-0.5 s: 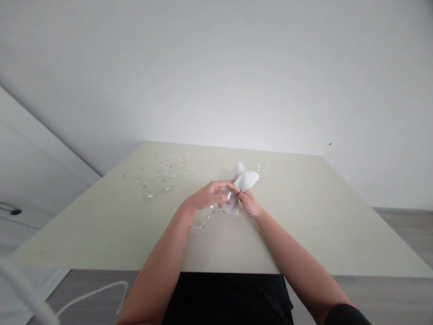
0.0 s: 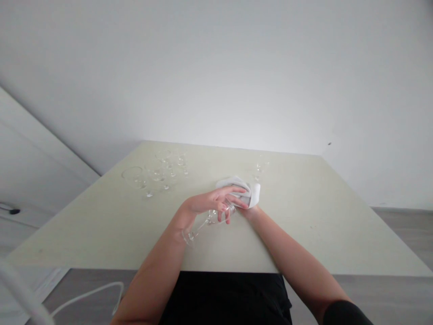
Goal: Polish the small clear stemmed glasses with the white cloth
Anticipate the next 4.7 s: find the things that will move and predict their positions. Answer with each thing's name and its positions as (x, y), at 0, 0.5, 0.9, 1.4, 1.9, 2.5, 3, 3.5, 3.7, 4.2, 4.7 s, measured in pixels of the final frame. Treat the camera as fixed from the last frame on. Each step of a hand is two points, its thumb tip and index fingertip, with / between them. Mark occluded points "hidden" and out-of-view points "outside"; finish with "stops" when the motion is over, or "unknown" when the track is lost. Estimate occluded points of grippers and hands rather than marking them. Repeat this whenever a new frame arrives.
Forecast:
white cloth: (242, 190) (241, 191) (233, 198) (236, 200) (241, 201) (241, 203) (239, 200) (237, 197) (236, 198) (236, 197) (238, 209)
clear stemmed glass: (206, 223) (216, 194) (221, 193) (226, 192) (228, 189) (231, 189) (230, 185) (228, 188) (228, 188) (227, 187) (228, 195)
left hand: (230, 213)/(248, 194) (230, 188)/(223, 174) (233, 196)/(236, 183) (218, 174)/(217, 188) (219, 175)/(218, 189) (224, 180)/(222, 191) (223, 176)/(221, 186) (219, 173)/(215, 186) (220, 174)/(214, 187) (216, 172)/(212, 185) (221, 173)/(217, 188)
right hand: (237, 185)/(226, 193) (242, 181)/(231, 181) (231, 189)/(233, 182) (229, 200)/(232, 190) (234, 192)/(237, 187) (238, 184)/(239, 184) (236, 186)/(238, 182) (230, 194)/(234, 184) (231, 194)/(231, 186) (242, 183)/(236, 182) (233, 199)/(231, 191)

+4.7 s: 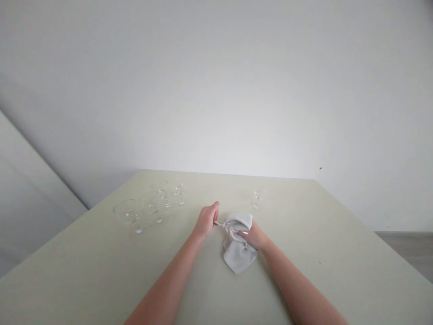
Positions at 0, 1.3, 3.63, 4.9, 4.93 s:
white cloth: (239, 244) (236, 225) (236, 226) (218, 232) (218, 233)
clear stemmed glass: (227, 227) (232, 213) (222, 210) (262, 210) (262, 210)
left hand: (220, 203)/(215, 220) (221, 203)/(218, 216) (228, 210)/(223, 198) (275, 214)/(262, 197) (274, 214)/(261, 198)
right hand: (232, 232)/(230, 222) (237, 224)/(230, 218) (232, 219)/(231, 221) (215, 242)/(227, 241) (215, 242)/(227, 241)

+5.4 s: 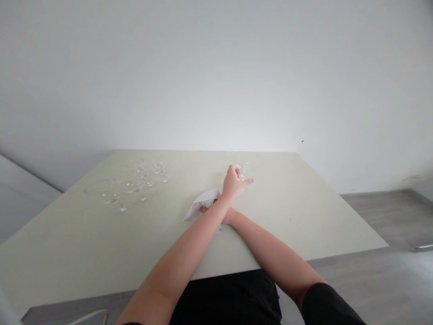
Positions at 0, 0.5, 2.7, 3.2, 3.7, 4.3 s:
white cloth: (202, 203) (211, 220) (217, 203) (218, 201) (218, 199) (218, 204)
clear stemmed glass: hidden hidden (207, 191) (205, 207) (204, 199) (208, 195)
left hand: (252, 181)/(239, 173) (240, 177)/(225, 167) (214, 201)/(211, 202) (211, 210)/(200, 223) (208, 202)/(208, 201) (200, 181)/(201, 196)
right hand: (197, 211)/(210, 211) (203, 208)/(205, 210) (214, 194)/(206, 195) unknown

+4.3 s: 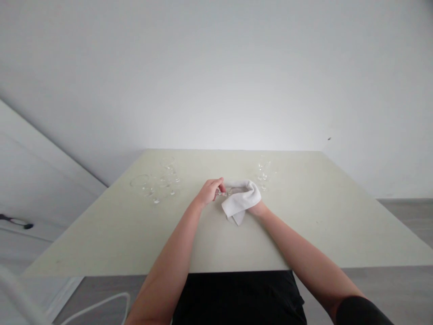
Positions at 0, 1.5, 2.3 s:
white cloth: (241, 200) (241, 200) (246, 192)
left hand: (224, 177)/(224, 192) (230, 186)/(230, 195) (233, 187)/(227, 195)
right hand: (233, 194)/(231, 187) (239, 185)/(237, 190) (251, 178)/(245, 181)

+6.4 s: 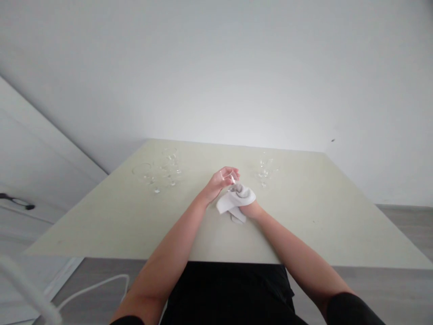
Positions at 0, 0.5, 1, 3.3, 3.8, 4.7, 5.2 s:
white cloth: (235, 202) (235, 206) (240, 212) hidden hidden (236, 190) (235, 194)
clear stemmed glass: (234, 183) (234, 182) (232, 185) (266, 185) stops
left hand: (231, 181)/(236, 174) (233, 178)/(236, 175) (230, 182)/(238, 176) (277, 192)/(266, 177) (281, 191)/(267, 177) (191, 168)/(181, 171) (191, 164)/(185, 161)
right hand: (228, 197)/(230, 195) (229, 196)/(231, 201) (231, 201)/(231, 204) unknown

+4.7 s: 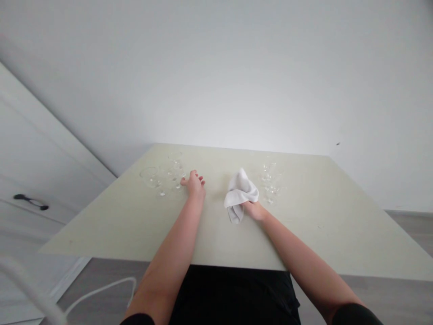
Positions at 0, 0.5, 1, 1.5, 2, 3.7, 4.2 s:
clear stemmed glass: (182, 166) (187, 167) (225, 176) (233, 184) (234, 192) (233, 188) (233, 187)
left hand: (195, 171)/(186, 174) (195, 167)/(190, 164) (226, 177)/(221, 179) (230, 184)/(225, 185) (231, 195)/(229, 196) (229, 174)/(231, 183) (224, 175)/(227, 187)

